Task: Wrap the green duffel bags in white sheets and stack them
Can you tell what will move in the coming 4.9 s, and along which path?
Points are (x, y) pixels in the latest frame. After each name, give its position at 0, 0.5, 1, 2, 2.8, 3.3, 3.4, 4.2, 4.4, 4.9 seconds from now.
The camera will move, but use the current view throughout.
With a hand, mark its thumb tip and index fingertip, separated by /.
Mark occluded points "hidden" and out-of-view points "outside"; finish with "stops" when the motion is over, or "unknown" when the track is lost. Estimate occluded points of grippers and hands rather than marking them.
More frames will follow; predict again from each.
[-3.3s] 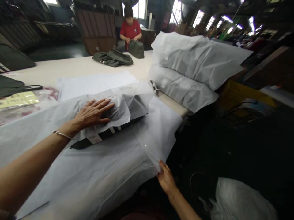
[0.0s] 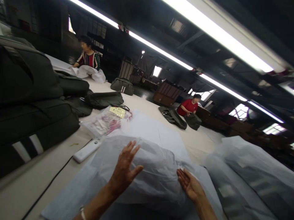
white wrapping sheet: (149, 171) (135, 169) (158, 167) (189, 179) (182, 178) (166, 172) (162, 170) (155, 169) stops
left hand: (141, 165)/(139, 147) (178, 177)/(176, 160) (184, 168)/(181, 163) (186, 166)/(178, 165) (187, 164)/(179, 164) (184, 163)/(181, 164) (182, 163)/(179, 163) stops
right hand: (182, 170)/(182, 170) (183, 168)/(181, 169) (187, 160)/(183, 160) (226, 200)/(222, 201) (222, 201)/(220, 201) (225, 199)/(225, 204) (221, 198)/(221, 200) (192, 182)/(193, 175) (194, 179)/(195, 172) (187, 181)/(187, 167)

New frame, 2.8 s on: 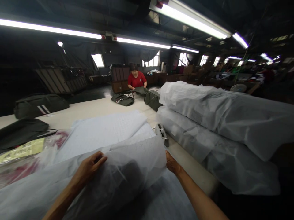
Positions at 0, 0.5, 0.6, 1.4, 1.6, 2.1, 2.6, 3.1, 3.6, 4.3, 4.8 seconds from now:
white wrapping sheet: (101, 180) (83, 188) (83, 189) (67, 199) (68, 198) (67, 198) (69, 193) (84, 183) (86, 178) hidden hidden
left hand: (108, 156)/(102, 163) (107, 157)/(106, 160) (108, 156)/(107, 159) (110, 154)/(110, 157) (110, 153)/(110, 157) (110, 154)/(110, 157) (111, 163)/(115, 155) (118, 174)/(120, 155) (117, 175)/(121, 157) unknown
right hand: (158, 155)/(158, 155) (158, 152)/(161, 155) (156, 153)/(159, 153) (121, 169)/(120, 160) (122, 163)/(120, 156) (110, 176)/(106, 162) (116, 163)/(112, 153) (134, 149)/(133, 143) (141, 152)/(139, 146) (164, 134)/(165, 134) (168, 138)/(170, 139)

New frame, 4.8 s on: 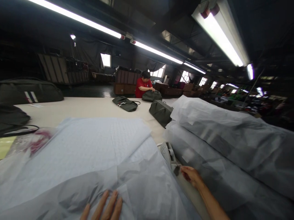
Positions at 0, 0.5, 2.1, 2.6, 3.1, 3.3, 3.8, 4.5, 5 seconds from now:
piece of clear tape: (178, 166) hidden (122, 191) stops

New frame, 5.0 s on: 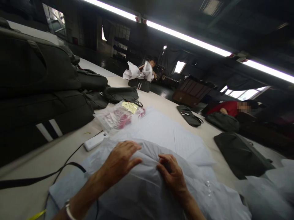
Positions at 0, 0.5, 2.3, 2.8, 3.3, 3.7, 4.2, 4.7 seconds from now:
white wrapping sheet: (147, 180) (152, 182) hidden hidden (168, 181) (153, 178) (150, 174) (148, 173)
piece of clear tape: hidden hidden outside outside (204, 198) (153, 158) (153, 153) (157, 158)
left hand: (139, 159)/(139, 149) (149, 158)/(147, 156) unknown
right hand: (159, 164)/(158, 157) (161, 163)/(160, 155) outside outside (230, 179)/(228, 183) (158, 169)/(153, 160) (156, 161)/(154, 149) (156, 152)/(157, 138)

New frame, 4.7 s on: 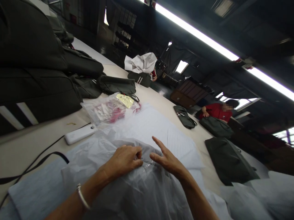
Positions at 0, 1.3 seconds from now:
white wrapping sheet: (136, 180) (153, 185)
left hand: (140, 162)/(140, 160) (133, 161)/(140, 148)
right hand: (148, 156)/(151, 138) (177, 182)/(176, 167)

